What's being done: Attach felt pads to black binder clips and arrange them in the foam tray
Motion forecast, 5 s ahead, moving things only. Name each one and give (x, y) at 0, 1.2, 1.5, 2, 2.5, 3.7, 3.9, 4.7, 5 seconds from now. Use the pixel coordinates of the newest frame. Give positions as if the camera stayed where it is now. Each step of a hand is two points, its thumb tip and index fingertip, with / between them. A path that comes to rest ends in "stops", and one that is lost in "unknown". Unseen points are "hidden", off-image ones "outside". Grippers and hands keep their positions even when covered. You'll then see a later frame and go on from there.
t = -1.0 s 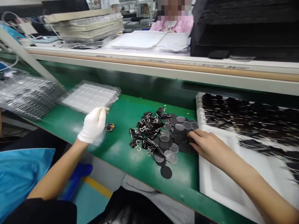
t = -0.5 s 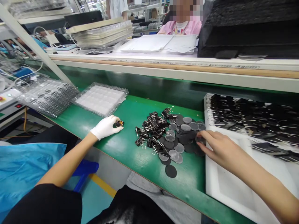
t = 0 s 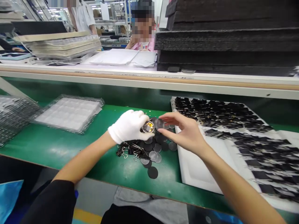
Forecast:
round metal watch case: (149, 128) (163, 126) (160, 132) (164, 131) (164, 133) (188, 118) (185, 117) (164, 131) (165, 132)
round gray pad: (159, 124) (164, 123) (160, 130) (164, 130) (164, 131) (189, 117) (186, 115) (164, 129) (165, 130)
black binder clip: hidden hidden (152, 121) (160, 122) (160, 124) (183, 120) (183, 122) (171, 129) (171, 130)
black binder clip: hidden hidden hidden hidden hidden hidden (141, 123) (159, 124) (157, 127)
left hand: (152, 132)/(145, 122) (141, 127)/(135, 127) (150, 116)/(140, 119) (158, 126)/(144, 128) (159, 131)/(144, 127) (148, 114)/(141, 118) (142, 126)/(142, 125) (157, 126)/(146, 126) (158, 134)/(142, 129)
right hand: (160, 130)/(160, 120) (164, 122)/(164, 120) (161, 130)/(160, 125) (164, 130)/(163, 125) (165, 132)/(164, 128) (190, 111)/(187, 114) (186, 111)/(183, 114) (162, 132)/(160, 128) (162, 135)/(161, 130)

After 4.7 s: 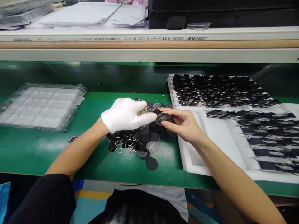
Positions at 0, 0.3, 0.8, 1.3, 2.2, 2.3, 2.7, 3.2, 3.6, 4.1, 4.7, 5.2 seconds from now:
round metal watch case: (163, 120) (164, 121) (170, 115) (175, 118) (166, 118) (166, 116) (200, 114) (224, 116) (226, 116) (229, 116) stops
round gray pad: (163, 119) (164, 120) (170, 114) (175, 116) (166, 116) (166, 115) hidden hidden hidden hidden hidden hidden
black binder clip: (172, 118) (173, 119) (179, 115) (182, 116) (174, 119) (174, 118) (207, 114) (234, 117) (236, 118) (240, 119) (245, 118) (238, 119)
black binder clip: (156, 112) (154, 116) (156, 109) (165, 119) (158, 116) (158, 116) (188, 116) (215, 114) (215, 114) (217, 115) stops
left hand: (154, 114)/(139, 116) (155, 125)/(135, 120) (151, 115)/(135, 116) (159, 123)/(142, 124) (159, 109)/(153, 118) (158, 109)/(154, 116) (162, 115)/(161, 108) (162, 117)/(161, 117) (161, 121)/(161, 121) (161, 123)/(161, 121) stops
right hand: (160, 123)/(158, 117) (161, 126)/(159, 120) (166, 119)/(165, 114) (171, 122)/(168, 114) (163, 125)/(175, 90) (163, 126)/(170, 90) (196, 117)/(189, 108) (226, 118)/(219, 115) (230, 120)/(221, 116) (228, 120)/(237, 105) (232, 119)/(233, 112) (229, 118)/(228, 119)

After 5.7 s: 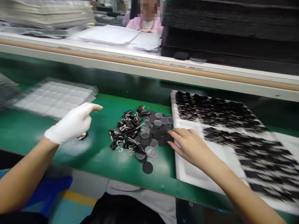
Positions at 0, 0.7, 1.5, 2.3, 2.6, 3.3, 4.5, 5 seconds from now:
round metal watch case: (82, 135) (89, 129) (153, 125) (165, 127) (163, 128) (165, 130) (170, 133) (173, 130)
round gray pad: hidden hidden (160, 121) (165, 125) (164, 127) (165, 129) (170, 131) (173, 129)
black binder clip: hidden hidden hidden hidden (148, 122) (159, 122) (161, 126) (165, 129)
left hand: (92, 113)/(102, 108) (97, 134)/(93, 125) (156, 132)/(152, 119) (144, 111)/(141, 108) (147, 123)/(138, 121) (158, 113)/(150, 121) (157, 130)/(142, 127) (159, 133)/(145, 129)
right hand: (171, 141)/(169, 136) (167, 142)/(165, 138) (164, 125)/(166, 122) (164, 127)/(164, 124) (161, 129)/(161, 122) (163, 132)/(162, 126) (166, 135)/(166, 129) (168, 132)/(169, 126)

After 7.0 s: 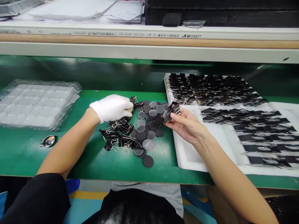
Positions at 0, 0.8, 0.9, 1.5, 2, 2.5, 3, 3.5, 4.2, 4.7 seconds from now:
round metal watch case: (168, 116) (154, 133) (154, 133) (163, 128) (166, 110) (168, 111) (162, 118) (162, 119) (225, 128) (224, 124)
round gray pad: (168, 115) (154, 131) (154, 132) (163, 128) (166, 109) (168, 110) (162, 117) (162, 116) hidden hidden
black binder clip: (175, 108) (161, 128) (161, 127) (171, 122) (176, 109) (177, 110) (172, 122) (170, 121) (237, 130) (234, 126)
black binder clip: (133, 108) (150, 120) (153, 121) (156, 122) (158, 108) (161, 111) (154, 115) (155, 116) (212, 128) (214, 124)
left hand: (131, 114)/(126, 115) (150, 109)/(142, 114) (154, 112)/(147, 117) (151, 122)/(133, 120) (153, 107)/(138, 115) (155, 108)/(140, 116) (157, 108)/(148, 121) (155, 117)/(152, 119) (158, 125)/(160, 113) (155, 125)/(157, 116)
right hand: (169, 114)/(168, 108) (156, 141)/(153, 128) (156, 140)/(153, 127) (164, 132)/(163, 121) (165, 110)/(166, 108) (165, 110)/(164, 108) (165, 122)/(169, 100) (158, 121)/(159, 117) (224, 127)/(221, 125) (227, 125)/(223, 123)

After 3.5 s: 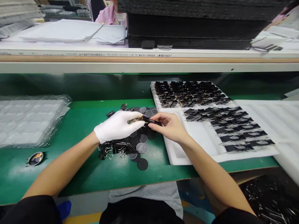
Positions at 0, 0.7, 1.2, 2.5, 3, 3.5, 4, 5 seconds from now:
round metal watch case: (150, 122) (204, 125) (203, 122) hidden hidden hidden hidden hidden
black binder clip: (158, 123) (213, 126) (210, 122) hidden hidden hidden hidden hidden
black binder clip: (145, 120) (195, 126) (196, 122) hidden hidden hidden hidden hidden
round metal watch case: (36, 159) (36, 159) (36, 159) (36, 159) (59, 157) (137, 120) (136, 121) (144, 118)
left hand: (144, 121)/(142, 123) (147, 128)/(149, 117) (145, 128)/(147, 120) (27, 160)/(17, 162) (71, 154)/(52, 144) (145, 125)/(142, 107) (143, 123)/(142, 109) (127, 103)/(124, 107)
right hand: (147, 124)/(149, 121) (203, 124)/(201, 123) (205, 122)/(203, 121) unknown

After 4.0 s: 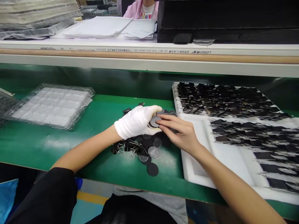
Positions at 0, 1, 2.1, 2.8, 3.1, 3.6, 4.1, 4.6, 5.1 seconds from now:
round metal watch case: (154, 123) (162, 121) hidden (156, 122) (157, 122) (157, 119) (163, 117) (161, 122) (157, 127)
round gray pad: (156, 121) (163, 119) hidden (156, 121) (157, 121) (157, 117) (163, 116) (161, 121) (157, 126)
black binder clip: hidden hidden hidden (152, 114) (153, 115) (153, 115) (172, 112) (169, 116) (165, 124)
black binder clip: hidden hidden hidden hidden hidden hidden (132, 116) (130, 106) (159, 115)
left hand: (160, 127)/(162, 111) (147, 103)/(142, 106) (167, 109)/(156, 115) (155, 77)/(155, 100) (157, 78)/(158, 100) (154, 78)/(156, 98) (133, 119)/(126, 115) (133, 103)/(126, 104) (163, 101)/(157, 110)
right hand: (162, 126)/(155, 123) (162, 120)/(161, 117) (151, 131)/(144, 128) (154, 123)/(156, 119) (154, 123)/(157, 120) (155, 119)/(160, 117) (164, 117)/(169, 113) (161, 121)/(164, 118) (155, 129)/(159, 121)

